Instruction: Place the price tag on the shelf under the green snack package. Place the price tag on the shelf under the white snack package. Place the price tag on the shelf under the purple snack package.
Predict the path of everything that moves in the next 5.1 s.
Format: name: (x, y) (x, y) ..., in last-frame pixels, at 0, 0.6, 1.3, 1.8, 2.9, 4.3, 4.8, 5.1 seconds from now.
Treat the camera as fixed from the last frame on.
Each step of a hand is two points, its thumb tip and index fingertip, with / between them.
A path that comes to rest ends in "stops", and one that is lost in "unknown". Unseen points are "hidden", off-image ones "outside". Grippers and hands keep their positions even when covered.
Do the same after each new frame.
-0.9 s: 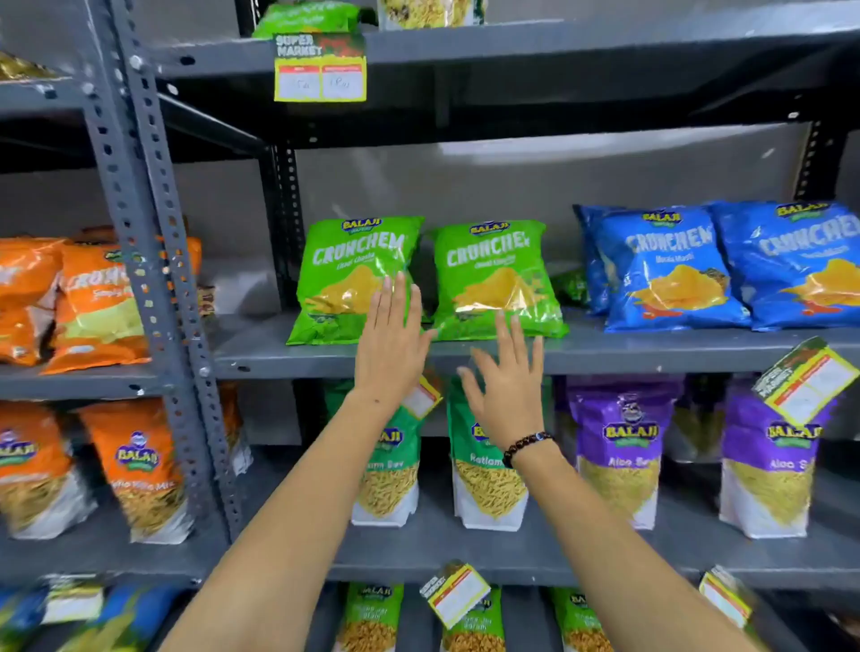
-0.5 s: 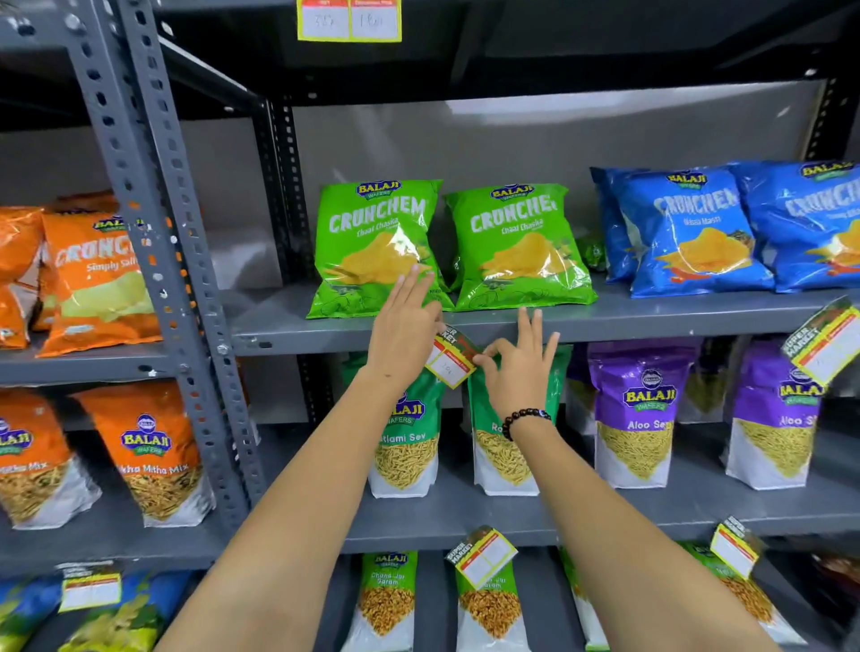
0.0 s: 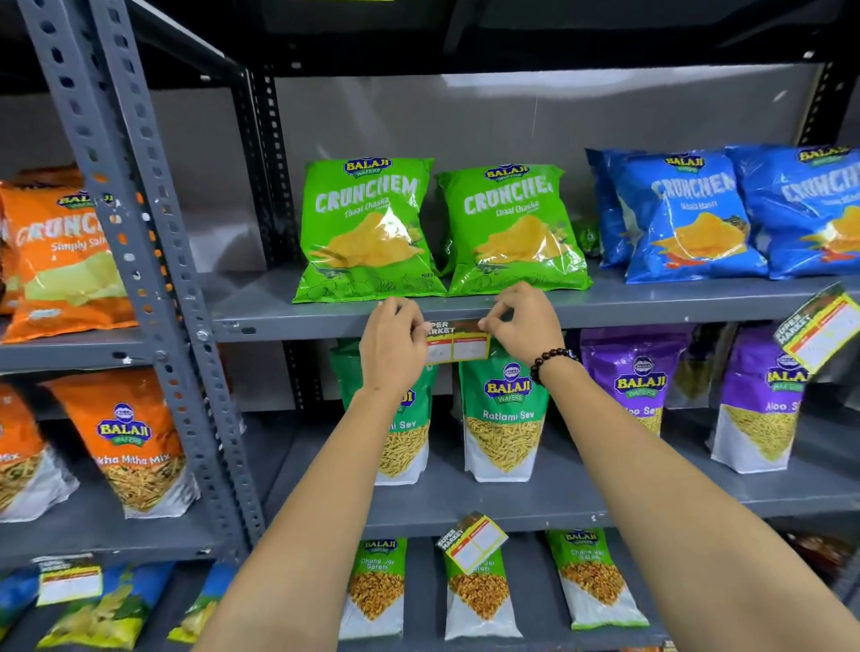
yellow supermarket price tag: (473, 542) (473, 542) (473, 542) (465, 545) (449, 538) stops
yellow supermarket price tag: (721, 528) (721, 528) (721, 528) (721, 528) (721, 528) (721, 528) (736, 532) (750, 535)
left hand: (423, 322)/(419, 331) (451, 310)/(417, 295) (445, 488)/(413, 457) (443, 559)/(429, 561) (423, 526)/(416, 529) (702, 553)/(693, 515) (711, 502)/(707, 499) (713, 526)/(711, 525)
right hand: (479, 319)/(487, 329) (459, 306)/(490, 299) (490, 481)/(492, 451) (490, 537)/(488, 533) (473, 521)/(476, 525) (768, 544)/(767, 528) (759, 525)/(757, 532) (766, 517)/(767, 521)

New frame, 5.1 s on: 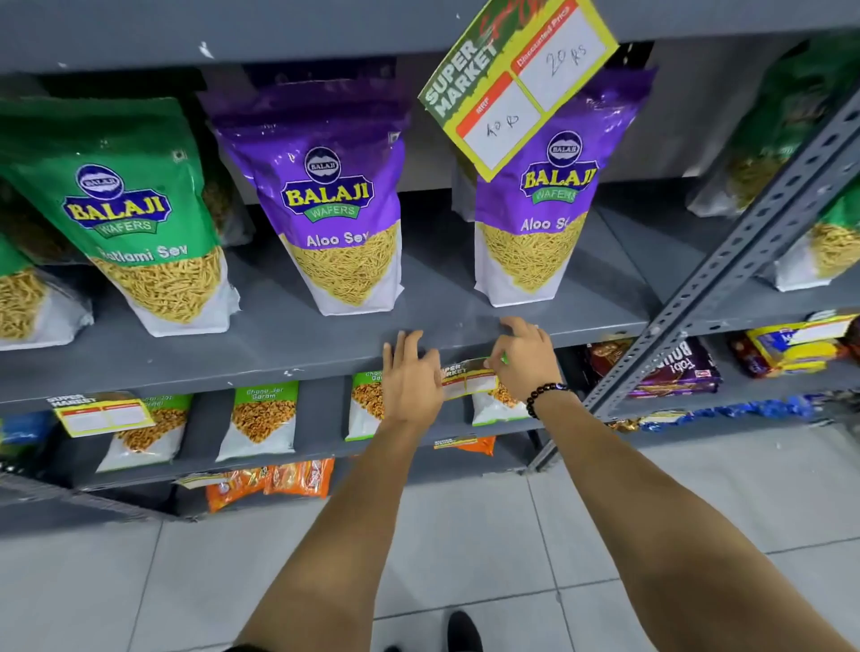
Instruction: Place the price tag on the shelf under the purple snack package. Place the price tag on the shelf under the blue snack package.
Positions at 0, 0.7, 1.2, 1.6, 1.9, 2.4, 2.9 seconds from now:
yellow supermarket price tag: (517, 78) (517, 78) (517, 78) (517, 78) (494, 79) (490, 118) (489, 68)
left hand: (428, 373)/(430, 371) (457, 351)/(424, 333) (459, 342)/(421, 301) (457, 179)/(402, 142) (445, 115)/(406, 121) (417, 53)/(396, 77) outside
right hand: (493, 359)/(495, 362) (478, 347)/(497, 327) (482, 341)/(510, 297) (576, 120)/(617, 47) outside (571, 8)/(575, 35) outside

